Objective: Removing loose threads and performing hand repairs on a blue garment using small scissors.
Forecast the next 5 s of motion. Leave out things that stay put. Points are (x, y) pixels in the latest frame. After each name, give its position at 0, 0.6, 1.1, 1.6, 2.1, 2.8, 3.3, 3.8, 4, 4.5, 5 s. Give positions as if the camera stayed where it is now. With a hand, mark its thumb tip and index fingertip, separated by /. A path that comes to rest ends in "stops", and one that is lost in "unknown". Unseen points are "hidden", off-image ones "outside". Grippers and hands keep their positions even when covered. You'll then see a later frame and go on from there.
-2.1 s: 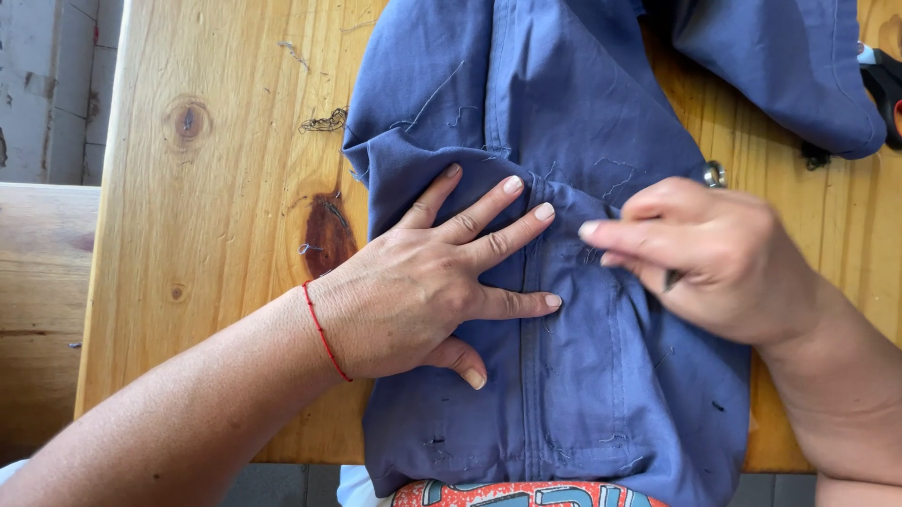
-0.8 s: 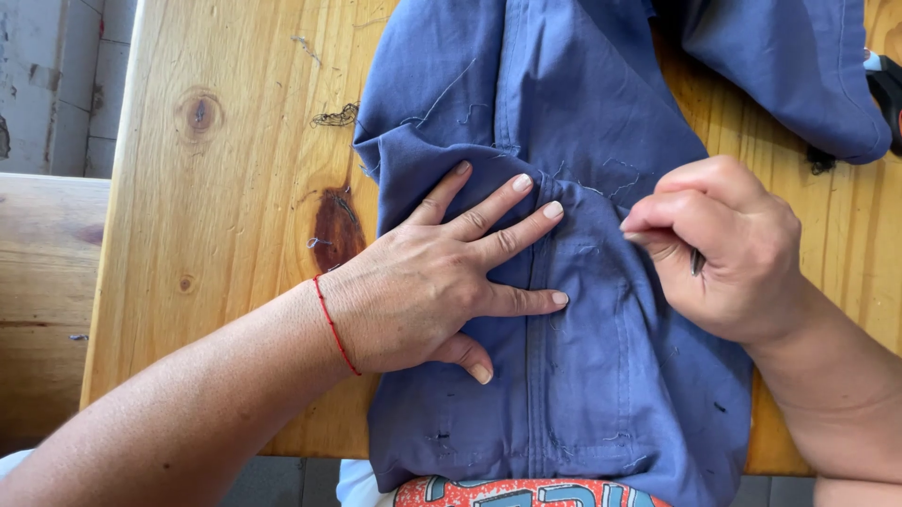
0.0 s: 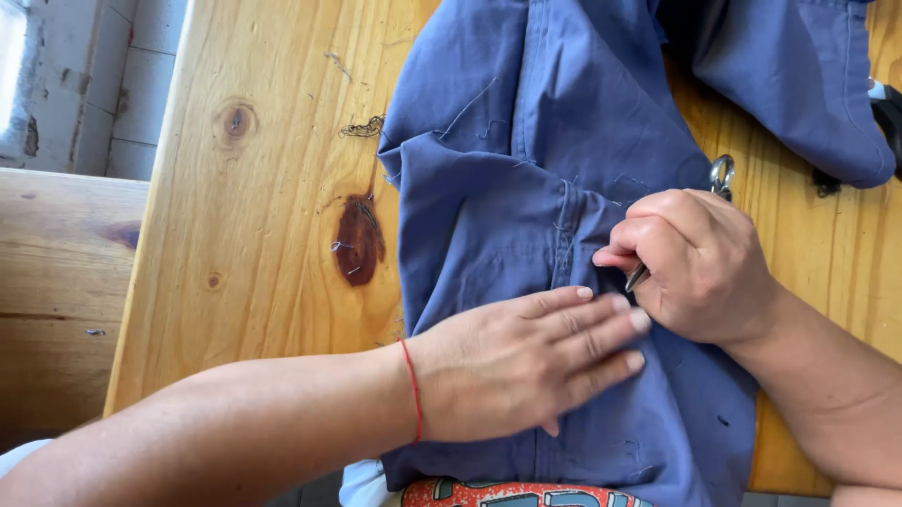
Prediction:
blue garment: (571, 218) (557, 216) (571, 220) (579, 219) (582, 218) (586, 222) (578, 221) (584, 260) (584, 257) (590, 272) (585, 236)
small silver scissors: (682, 223) (682, 251) (682, 271) (718, 270) (731, 256) (748, 246) (747, 242) (740, 239) (737, 238) (744, 240) (745, 243)
left hand: (570, 439)/(642, 358) (575, 438)/(604, 367) (530, 321)/(523, 291) (537, 323)/(536, 277) (590, 415)/(631, 359) (554, 500)/(686, 415) (548, 439)/(618, 305) outside outside/(604, 362) outside (574, 479)/(620, 346)
right hand: (600, 244)/(628, 243) (556, 171)/(577, 159) (614, 285)/(618, 228) (632, 265)/(644, 229) (648, 241)/(682, 245) (664, 224)/(694, 236) (661, 222)/(692, 227) (651, 216)/(688, 220) (649, 214)/(686, 217) (647, 212)/(687, 217) (649, 218)/(692, 223)

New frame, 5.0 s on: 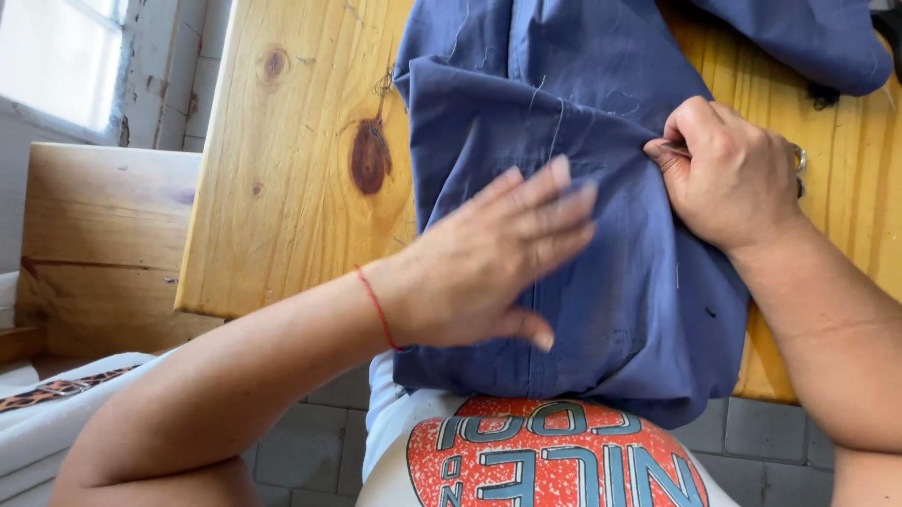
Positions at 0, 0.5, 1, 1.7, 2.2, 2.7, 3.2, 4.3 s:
blue garment: (571, 148) (574, 153) (571, 154) (569, 123) (564, 134) (564, 129) (559, 119) (554, 127)
small silver scissors: (736, 155) (736, 156) (735, 154) (737, 94) (688, 117) (699, 90) (656, 46) (662, 60)
left hand: (553, 349)/(593, 228) (553, 424)/(580, 453) (443, 102)/outside (549, 263)/(594, 160) (531, 290)/(591, 184) (504, 264)/(569, 189) (498, 195)/(536, 136) (532, 224)/(554, 187)
right hand: (642, 141)/(685, 142) (641, 145)/(681, 144) (653, 148)/(682, 146) (705, 111)/(663, 37) (624, 139)/(601, 144) (616, 135)/(600, 141) (586, 118)/(576, 129) (581, 127)/(575, 142)

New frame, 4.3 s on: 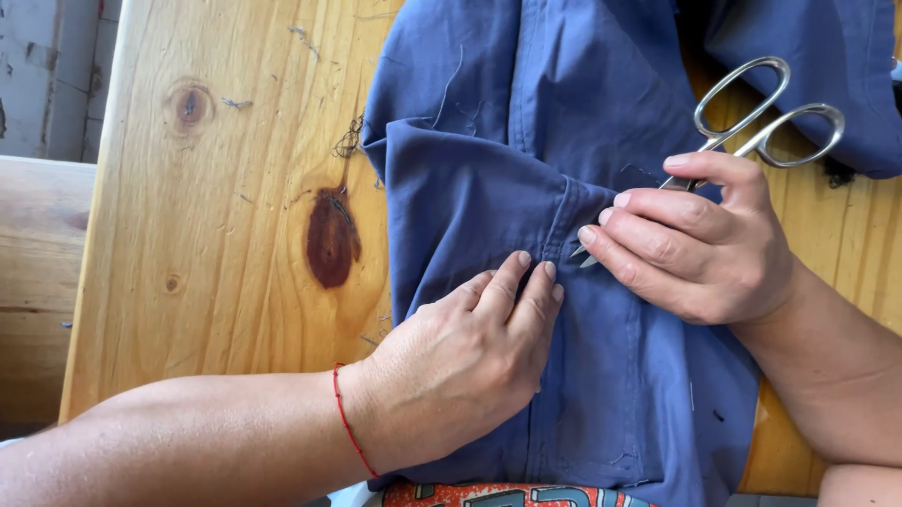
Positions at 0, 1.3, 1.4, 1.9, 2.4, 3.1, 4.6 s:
small silver scissors: (705, 162) (691, 158) (685, 157) (641, 170) (678, 154) (679, 158) (661, 160)
right hand: (597, 224)/(589, 239) (589, 227)/(571, 242) (585, 226)/(571, 242) (600, 254)/(566, 252) (582, 218)/(570, 236) (597, 216)/(569, 234) (579, 235)/(565, 239)

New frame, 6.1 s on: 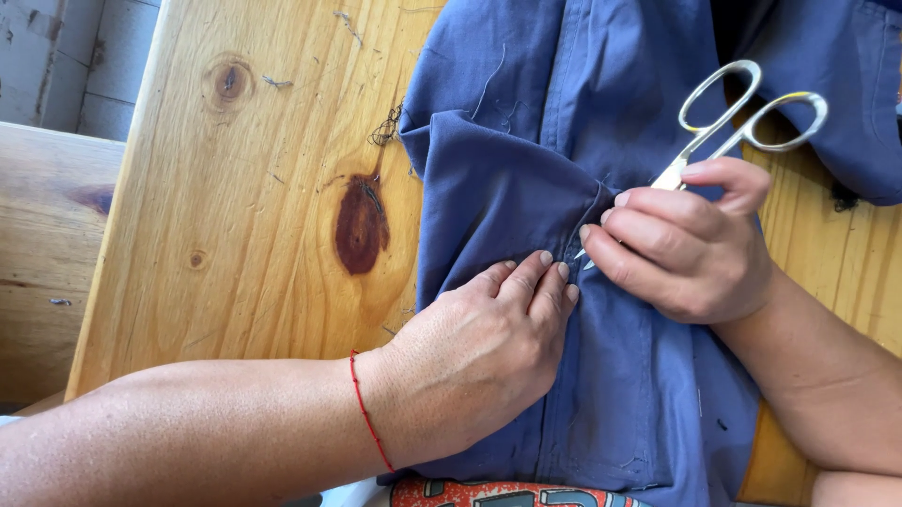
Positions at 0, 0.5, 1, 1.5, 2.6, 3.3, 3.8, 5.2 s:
small silver scissors: (693, 159) (699, 164) (673, 161) (658, 159) (689, 160) (695, 165) (664, 163) (700, 188)
left hand: (550, 344)/(577, 287) (553, 342)/(576, 287) (551, 343)/(576, 287) (550, 343)/(576, 288) (553, 342)/(578, 287) (554, 340)/(576, 287) (555, 340)/(576, 287) (576, 268)/(591, 241)
right hand: (605, 226)/(589, 243) (609, 221)/(586, 240) (614, 236)/(577, 239) (606, 230)/(579, 237) (612, 220)/(583, 238) (610, 222)/(584, 238) (614, 231)/(575, 235) (634, 196)/(618, 176)

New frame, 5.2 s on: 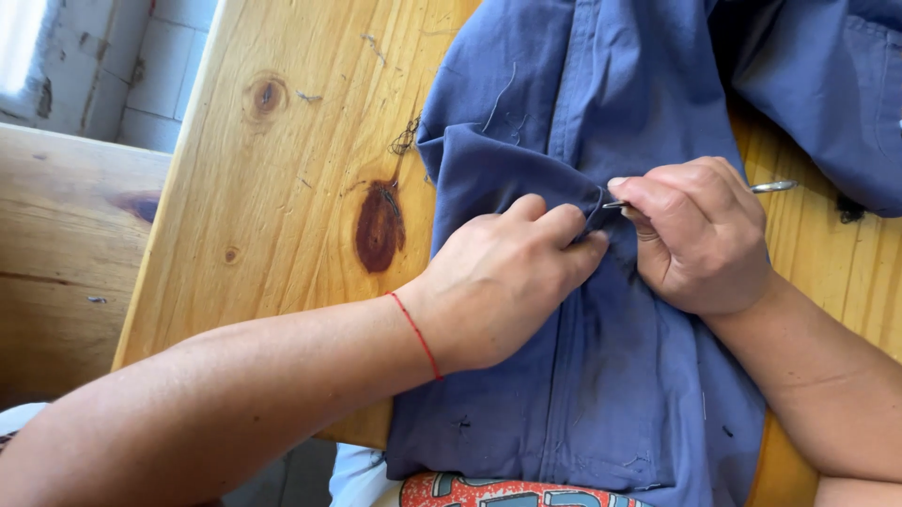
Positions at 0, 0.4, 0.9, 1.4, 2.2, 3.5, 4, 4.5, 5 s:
small silver scissors: (698, 196) (734, 202) (693, 208) (701, 201) (707, 199) (632, 162) (633, 178) (689, 174) (661, 184)
left hand: (579, 271)/(594, 246) (548, 253)/(565, 258) (575, 211)/(583, 232) (585, 263)/(566, 274) (493, 367)/(542, 265) (522, 396)/(558, 287) (522, 396)/(559, 285) (519, 394)/(560, 285) (560, 271)/(547, 280)
right hand: (635, 203)/(620, 185) (661, 217)/(644, 197) (618, 245)/(594, 235) (623, 247)/(604, 230) (637, 231)/(609, 223) (583, 238)/(566, 237) (592, 250)/(568, 246) (630, 185)/(612, 183) (622, 186)/(586, 188)

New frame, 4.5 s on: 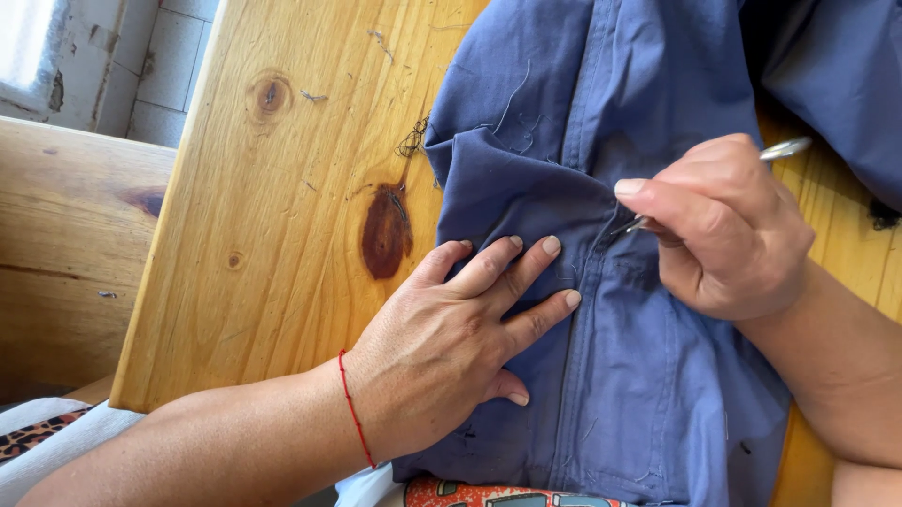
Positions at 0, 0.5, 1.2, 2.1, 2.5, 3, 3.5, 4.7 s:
small silver scissors: (716, 186) (683, 193) (674, 188) (676, 186) (676, 190) (680, 191) (674, 193) (683, 255)
left hand: (529, 406)/(574, 297) (575, 281)/(561, 290) (558, 274)/(555, 280) (553, 281)/(566, 277) (542, 279)/(553, 276) (573, 261)/(565, 276) (522, 270)/(525, 281) (470, 346)/(475, 286)
right hand: (652, 195)/(632, 193) (641, 194)/(603, 195) (624, 189)/(591, 192) (614, 189)/(589, 192) (617, 191)/(590, 191) (618, 193)/(597, 190) (602, 197)/(583, 191) (598, 282)/(566, 269)

